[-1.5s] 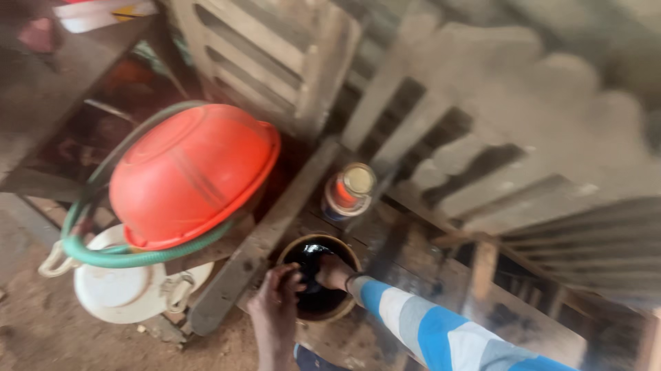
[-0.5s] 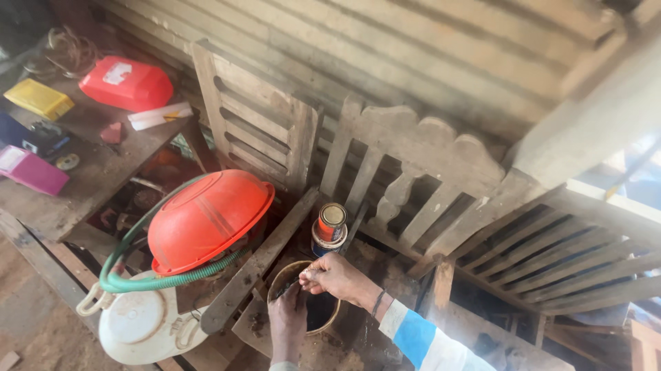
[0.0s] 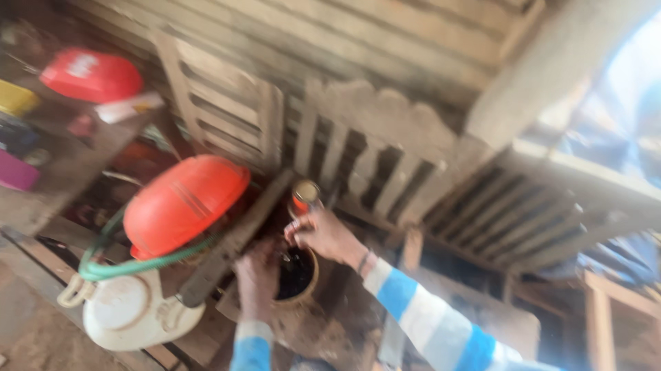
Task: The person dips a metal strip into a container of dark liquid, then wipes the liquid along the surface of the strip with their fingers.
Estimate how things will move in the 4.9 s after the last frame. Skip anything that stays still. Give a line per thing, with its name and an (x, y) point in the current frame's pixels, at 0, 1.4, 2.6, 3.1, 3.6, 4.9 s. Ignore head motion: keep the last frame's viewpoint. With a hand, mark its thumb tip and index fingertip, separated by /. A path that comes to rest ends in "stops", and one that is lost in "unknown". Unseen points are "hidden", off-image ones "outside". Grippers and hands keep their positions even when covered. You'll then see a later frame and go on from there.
long flat metal strip: hidden (461, 332) (411, 300) (414, 298) (416, 302) (409, 349)
left hand: (278, 246)/(278, 235) (464, 295)/(461, 286) (364, 245)/(370, 244) (370, 255)/(375, 243) (369, 260)/(370, 256) (384, 293)/(378, 285)
right hand: (297, 239)/(290, 237) (426, 335)/(424, 321) (452, 354)/(429, 332) (446, 356)/(440, 318) (447, 352)/(450, 321) outside/(418, 367)

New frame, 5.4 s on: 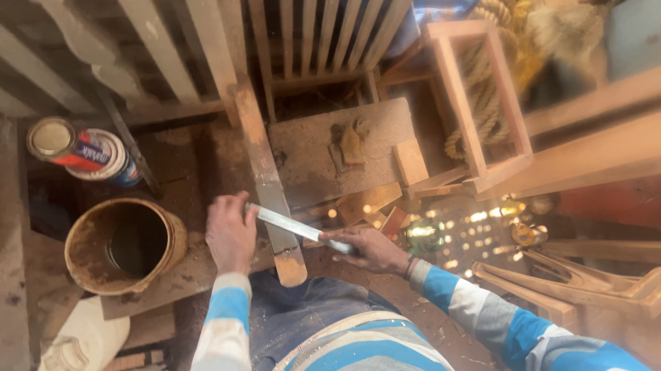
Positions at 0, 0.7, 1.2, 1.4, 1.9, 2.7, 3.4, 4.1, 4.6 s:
long flat metal strip: (302, 230) (310, 230) (313, 232) (311, 231) (309, 235) (307, 235) (304, 220) (243, 242) (252, 245)
left hand: (257, 212)/(246, 200) (263, 227)/(269, 208) (262, 226)/(269, 209) (265, 224)/(269, 209) (261, 223)/(266, 210) (258, 225)/(264, 220) (241, 203)/(228, 195) (118, 251)/(139, 251) (98, 257)/(117, 247)
right hand: (334, 260)/(319, 235) (339, 254)/(325, 234) (343, 253)/(329, 236) (343, 253)/(328, 236) (337, 254)/(324, 237) (342, 254)/(329, 241) (352, 249)/(333, 226) (307, 244)/(302, 224) (321, 245)/(322, 247)

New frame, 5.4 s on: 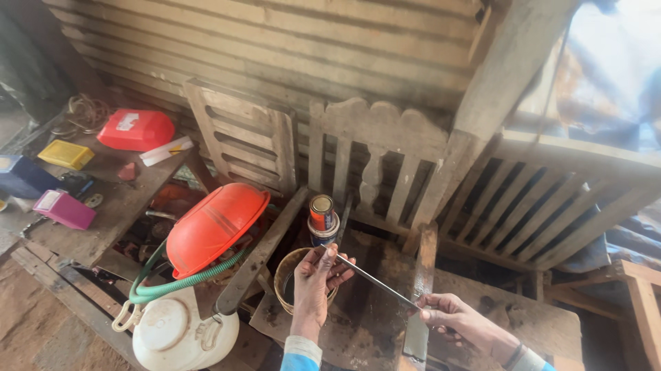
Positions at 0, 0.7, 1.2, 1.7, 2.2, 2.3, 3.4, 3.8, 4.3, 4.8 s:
long flat metal strip: (380, 285) (361, 285) (355, 281) (355, 282) (350, 283) (348, 283) (341, 269) (335, 276) (329, 278) (329, 281)
left hand: (331, 250)/(335, 251) (301, 254)/(309, 249) (299, 261)/(298, 262) (289, 263)/(287, 258) (283, 265)/(277, 258) (281, 264)/(275, 258) (286, 263)/(286, 251) (301, 257)/(298, 247) (291, 261)/(291, 250) (280, 267)/(283, 265)
right hand: (421, 313)/(412, 314) (395, 307)/(391, 300) (389, 304)/(389, 282) (389, 305)/(389, 282) (384, 303)/(383, 282) (384, 303)/(383, 281) (371, 308)/(370, 282) (373, 309)/(372, 289) (370, 308)/(366, 290) (363, 307)/(359, 280)

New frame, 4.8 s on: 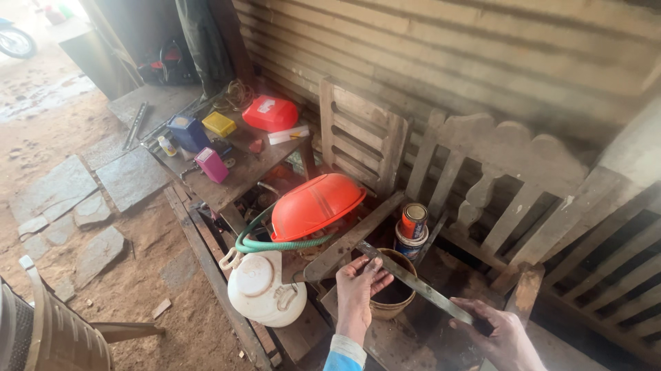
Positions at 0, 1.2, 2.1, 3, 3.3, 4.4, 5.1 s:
long flat metal strip: (421, 286) (422, 274) (421, 273) (418, 280) (418, 282) (409, 282) (406, 278)
left hand: (378, 257)/(379, 257) (405, 265)/(403, 265) (421, 275)/(420, 274) (361, 250)/(360, 246) (357, 251)/(354, 249) (343, 251)/(339, 249) (338, 251)/(337, 250)
right hand: (452, 325)/(452, 297) (454, 310)/(459, 288) (453, 307)/(459, 286) (447, 307)/(452, 283) (452, 313)/(456, 289) (441, 310)/(446, 283) (437, 304)/(443, 281)

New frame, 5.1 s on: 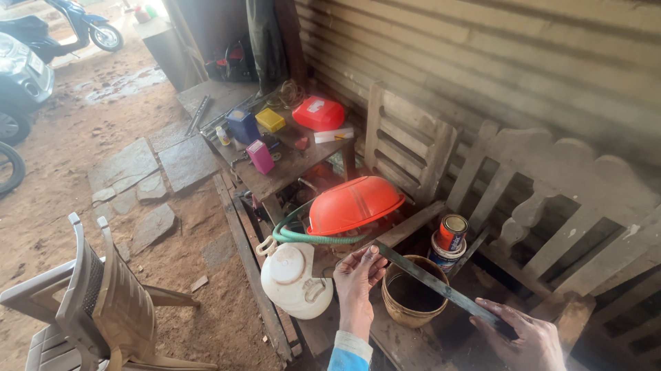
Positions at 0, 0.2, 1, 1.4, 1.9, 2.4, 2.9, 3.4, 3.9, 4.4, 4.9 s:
long flat metal strip: (441, 288) (440, 289) (437, 288) (436, 288) (441, 289) (448, 291) (448, 292) (448, 291) (442, 290) (453, 283) (453, 282)
left hand: (374, 249)/(373, 248) (372, 250)/(371, 243) (370, 250)/(365, 249) (371, 250)/(366, 247) (373, 249)/(368, 248) (380, 248)/(378, 247) (380, 248)/(378, 248) (381, 252)/(381, 252) (392, 254)/(390, 255) (421, 264)/(421, 266) (442, 277)/(441, 276)

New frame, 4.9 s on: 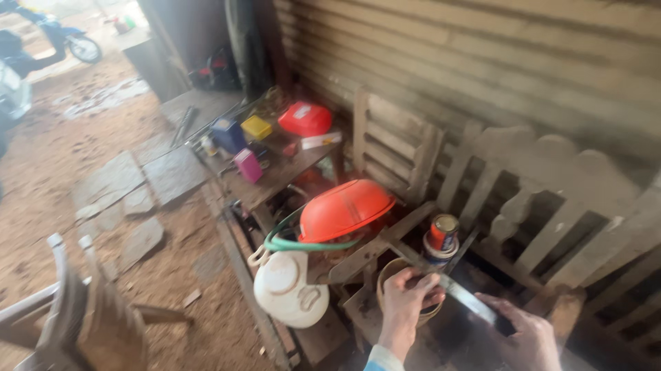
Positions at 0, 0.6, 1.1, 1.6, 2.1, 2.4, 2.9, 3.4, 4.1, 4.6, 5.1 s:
left hand: (433, 276)/(432, 275) (433, 276)/(429, 277) (440, 279)/(436, 278) (438, 286)/(437, 283) (441, 284)/(443, 284) (441, 281)/(439, 284) (442, 282)/(440, 283) (448, 288)/(448, 287) (438, 272)/(437, 271) (442, 275)/(437, 269) (447, 279)/(436, 270)
right hand: (475, 317)/(482, 293) (473, 319)/(479, 295) (474, 317)/(480, 294) (470, 324)/(477, 297) (476, 318)/(479, 294) (471, 315)/(478, 292) (470, 317)/(477, 292) (475, 320)/(483, 296) (474, 323)/(463, 320) stops

